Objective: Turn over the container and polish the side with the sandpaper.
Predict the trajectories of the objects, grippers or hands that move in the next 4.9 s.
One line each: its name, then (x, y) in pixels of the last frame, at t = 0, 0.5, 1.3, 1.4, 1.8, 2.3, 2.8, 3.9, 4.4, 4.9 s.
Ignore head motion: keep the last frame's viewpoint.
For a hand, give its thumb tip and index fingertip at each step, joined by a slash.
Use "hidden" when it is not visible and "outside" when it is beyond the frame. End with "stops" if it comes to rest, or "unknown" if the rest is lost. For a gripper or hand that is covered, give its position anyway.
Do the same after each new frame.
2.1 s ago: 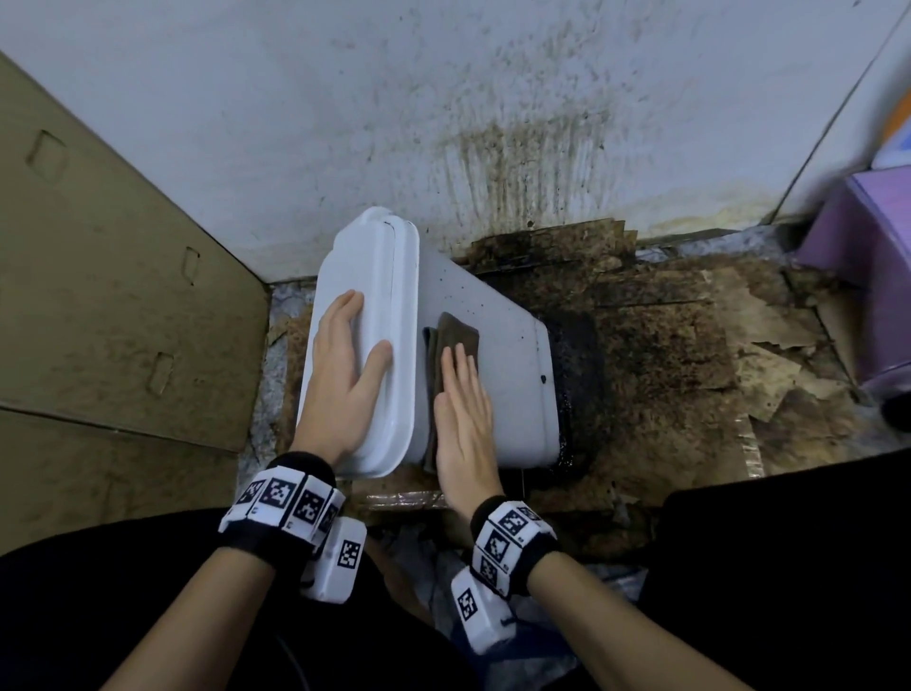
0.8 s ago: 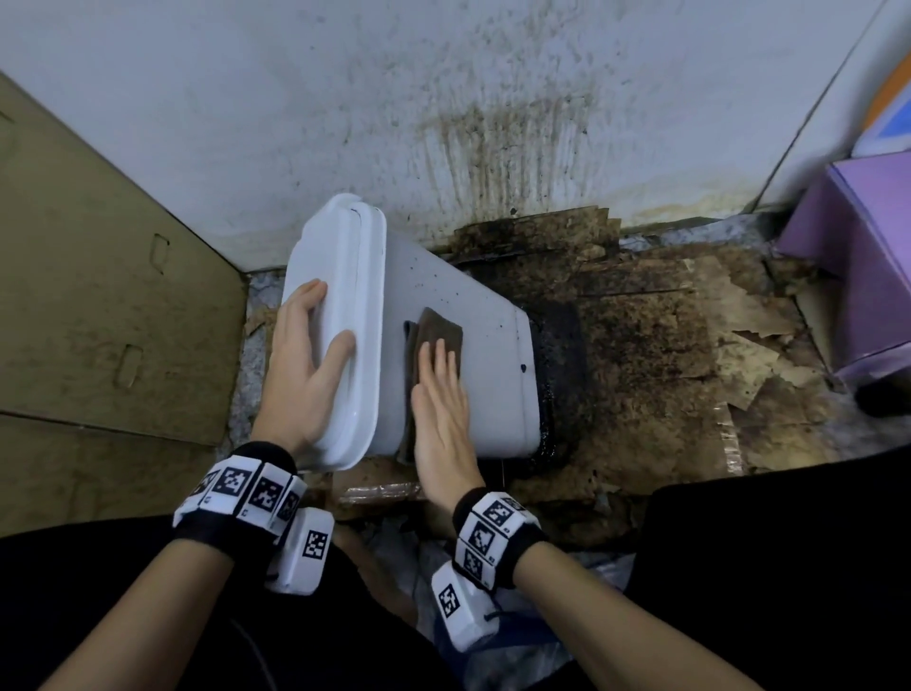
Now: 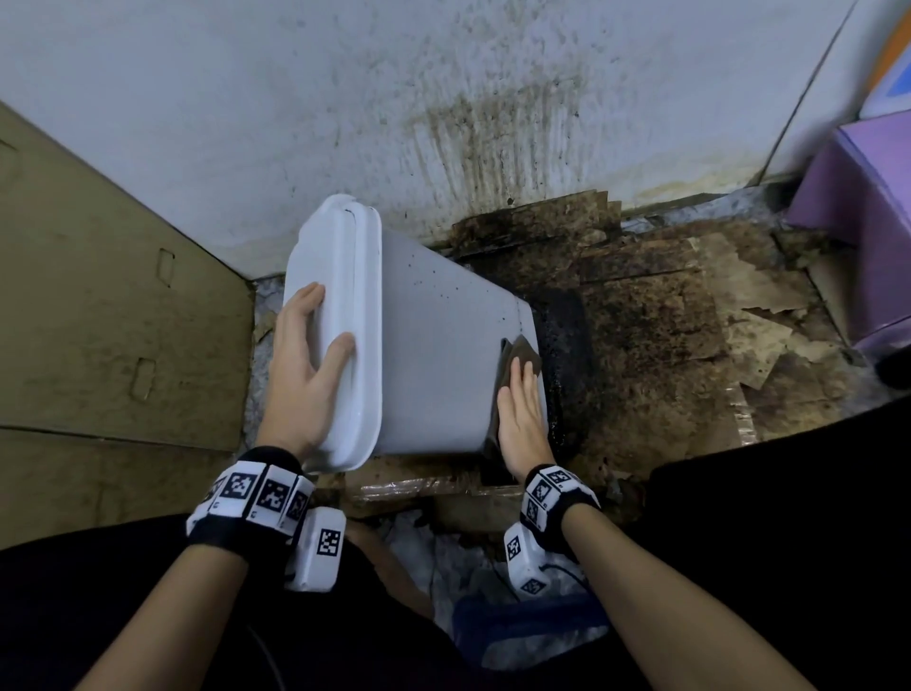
grey bin with white lid: (399, 342) (402, 344) (397, 341) (395, 340) (394, 340) (392, 341) (386, 341) stops
dark folded sandpaper: (517, 373) (455, 351) (517, 365) (524, 371) (525, 373) (427, 344) (501, 368) (399, 267) (485, 297) (504, 308)
right hand: (505, 391)/(517, 360) (440, 381)/(445, 339) (505, 384)/(513, 362) (512, 381)/(525, 363) (516, 384)/(526, 368) (411, 379)/(423, 335) (490, 386)/(504, 356) (385, 296)/(392, 250) (474, 311)/(485, 284) (490, 313)/(499, 302)

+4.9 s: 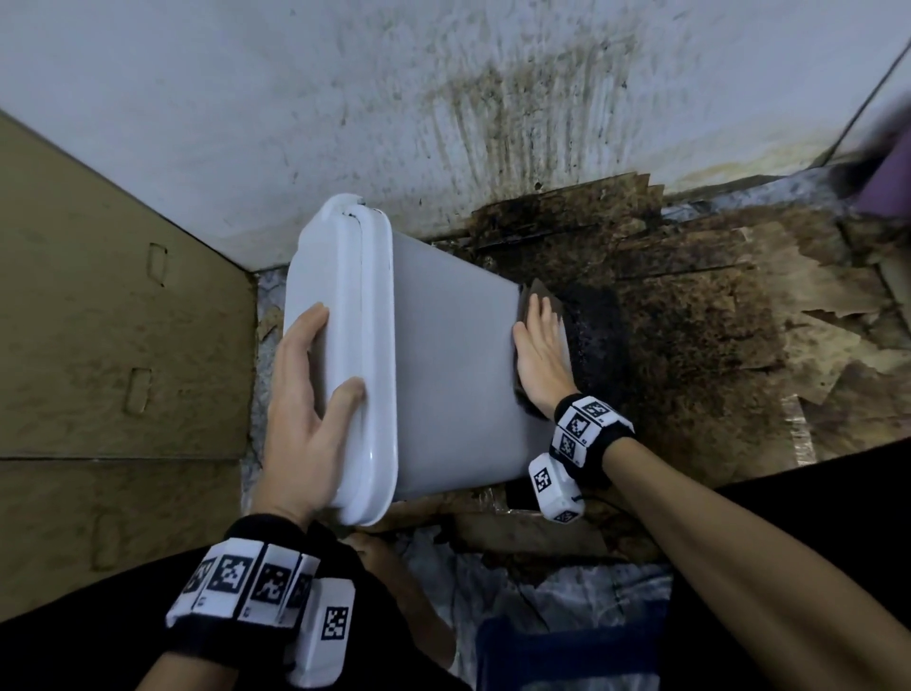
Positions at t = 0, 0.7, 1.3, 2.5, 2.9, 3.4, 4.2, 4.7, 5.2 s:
dark folded sandpaper: (538, 316) (479, 306) (539, 325) (539, 331) (456, 298) (430, 288) (547, 331) (451, 311) (540, 343)
left hand: (348, 378)/(323, 312) (337, 379)/(313, 314) (347, 379)/(323, 312) (343, 379)/(315, 313) (345, 375)/(317, 311) (339, 378)/(312, 315) (366, 367)/(337, 303) stops
right hand: (523, 325)/(530, 307) (469, 333)/(476, 287) (523, 339)/(533, 315) (529, 348)/(535, 330) (445, 317)/(452, 272) (418, 324)/(425, 273) (540, 342)/(549, 321) (439, 354)/(448, 300) (528, 364)/(540, 327)

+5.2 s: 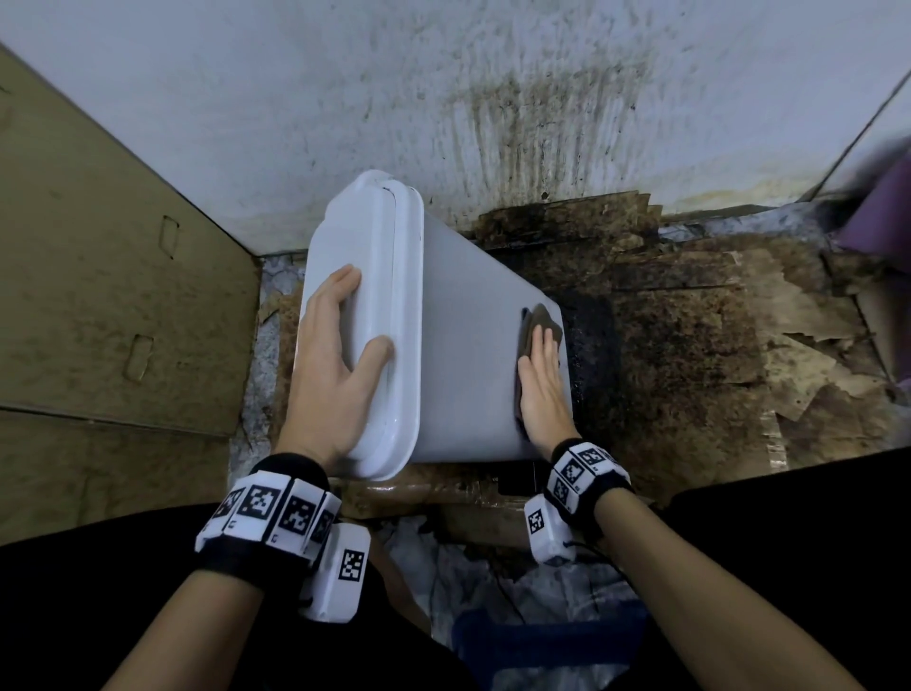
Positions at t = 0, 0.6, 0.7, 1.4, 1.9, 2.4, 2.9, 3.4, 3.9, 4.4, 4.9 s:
dark folded sandpaper: (538, 339) (466, 327) (467, 327) (534, 358) (458, 315) (466, 303) (437, 289) (429, 266) (435, 198) (424, 315) (434, 212)
left hand: (379, 337)/(355, 276) (382, 337)/(360, 275) (380, 336)/(357, 276) (373, 339)/(353, 278) (388, 335)/(366, 276) (397, 323)/(382, 269) (377, 313)/(392, 269) (381, 327)/(384, 268) (389, 324)/(391, 267) (377, 329)/(385, 268) (392, 327)/(390, 270)
right hand: (525, 358)/(539, 324) (456, 371)/(464, 320) (452, 374)/(464, 321) (506, 373)/(531, 344) (435, 359)/(450, 307) (479, 332)/(475, 292) (433, 342)/(425, 298) (420, 313)/(419, 249) (427, 240)/(431, 182) (427, 363)/(421, 297) (426, 251)/(429, 195)

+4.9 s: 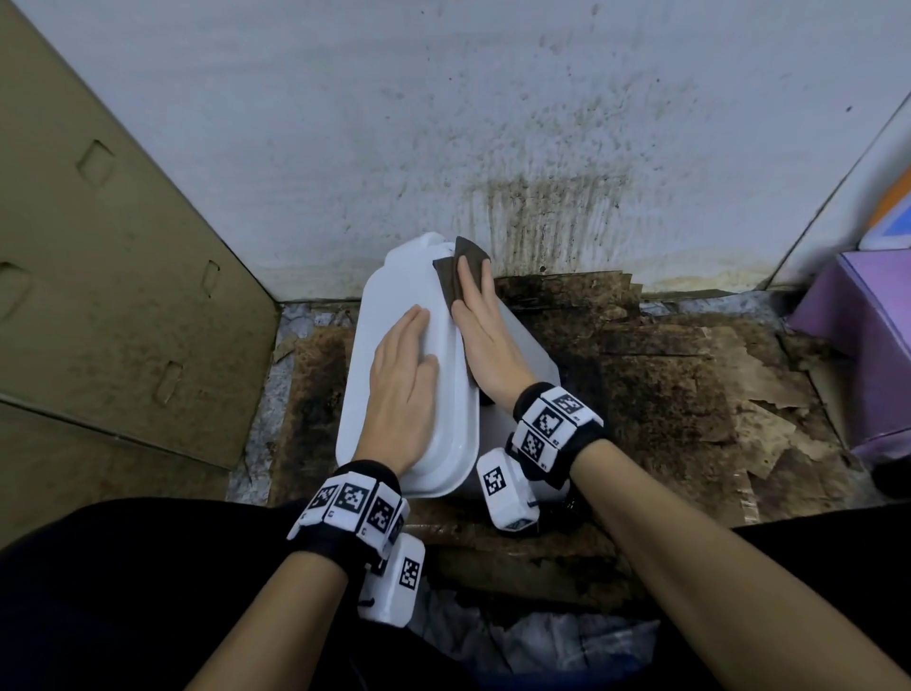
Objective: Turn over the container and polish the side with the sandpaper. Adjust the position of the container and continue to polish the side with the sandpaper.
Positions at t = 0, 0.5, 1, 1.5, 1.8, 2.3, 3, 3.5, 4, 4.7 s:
grey bin with white lid: (448, 376) (453, 375) (471, 373) (523, 389) (541, 393) (542, 392) (533, 391) (525, 386) (534, 382) (539, 394)
dark folded sandpaper: (464, 272) (474, 376) (527, 336) (595, 351) (624, 364) (627, 379) (613, 374) (632, 287) (667, 302) (694, 343)
left hand: (425, 359)/(425, 314) (431, 357)/(431, 310) (490, 347)/(473, 301) (456, 354)/(457, 310) (470, 368)/(451, 357) (511, 375)/(476, 380) (465, 362)/(458, 366) (455, 404)/(432, 427) (433, 381)/(427, 396) (411, 342)/(407, 347)
right hand: (456, 302)/(461, 259) (467, 422)/(476, 368) (530, 361)/(541, 316) (589, 364)/(607, 326) (611, 369)/(632, 332) (578, 388)/(631, 347) (562, 371)/(640, 345) (598, 277)/(642, 260) (635, 298)/(682, 279) (700, 346)/(706, 336)

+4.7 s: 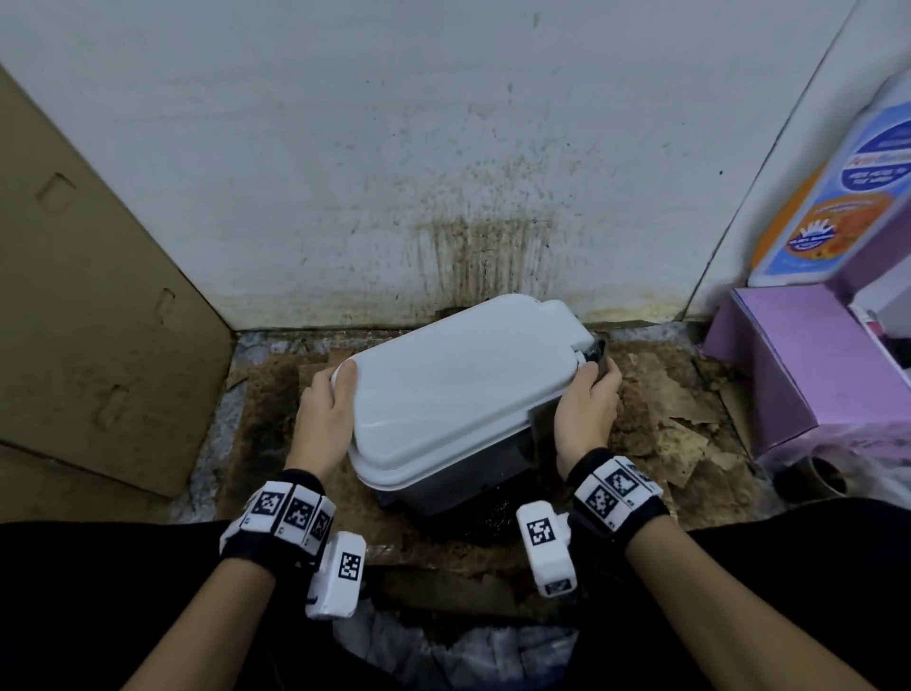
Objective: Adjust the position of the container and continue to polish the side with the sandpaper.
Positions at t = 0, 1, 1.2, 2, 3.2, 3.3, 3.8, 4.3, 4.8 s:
grey bin with white lid: (464, 405) (468, 404) (464, 408) (421, 397) (368, 390) (368, 389) (365, 383) stops
dark folded sandpaper: (595, 359) (609, 359) (606, 369) (553, 346) (402, 335) (400, 328) (390, 332) (459, 368) (391, 326)
left hand: (347, 357)/(347, 365) (371, 355)/(363, 340) (369, 354)/(362, 340) (451, 337)/(431, 308) (376, 314)/(353, 296) (374, 314)/(347, 295) (362, 311)/(332, 286) (357, 315)/(333, 289) (356, 316)/(329, 288)
right hand: (597, 361)/(606, 354) (599, 346)/(613, 343) (597, 358)/(610, 352) (560, 344)/(541, 331) (403, 360)/(407, 313) (398, 356)/(403, 313) (390, 355)/(398, 315) (459, 381)/(465, 355) (389, 345)/(395, 310)

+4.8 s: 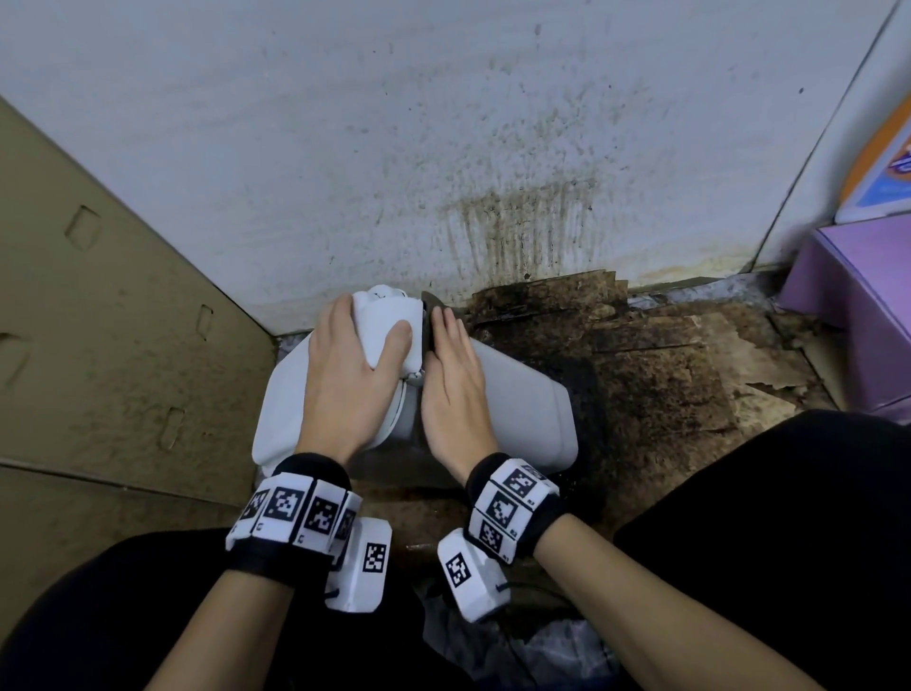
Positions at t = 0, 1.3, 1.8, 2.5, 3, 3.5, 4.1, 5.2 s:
dark folded sandpaper: (434, 328) (442, 336) (543, 389) (485, 357) (489, 359) (545, 390) (442, 339) (462, 350)
left hand: (397, 325)/(363, 295) (385, 320)/(352, 292) (373, 315)/(339, 285) (375, 319)/(343, 288) (372, 320)/(337, 289) (369, 319)/(338, 289) (377, 323)/(342, 293) (374, 330)/(341, 295)
right hand: (436, 351)/(437, 308) (440, 367)/(444, 322) (544, 403)/(547, 375) (479, 378)/(481, 339) (488, 391)/(492, 352) (541, 400)/(544, 373) (426, 367)/(432, 324) (452, 361)/(449, 322)

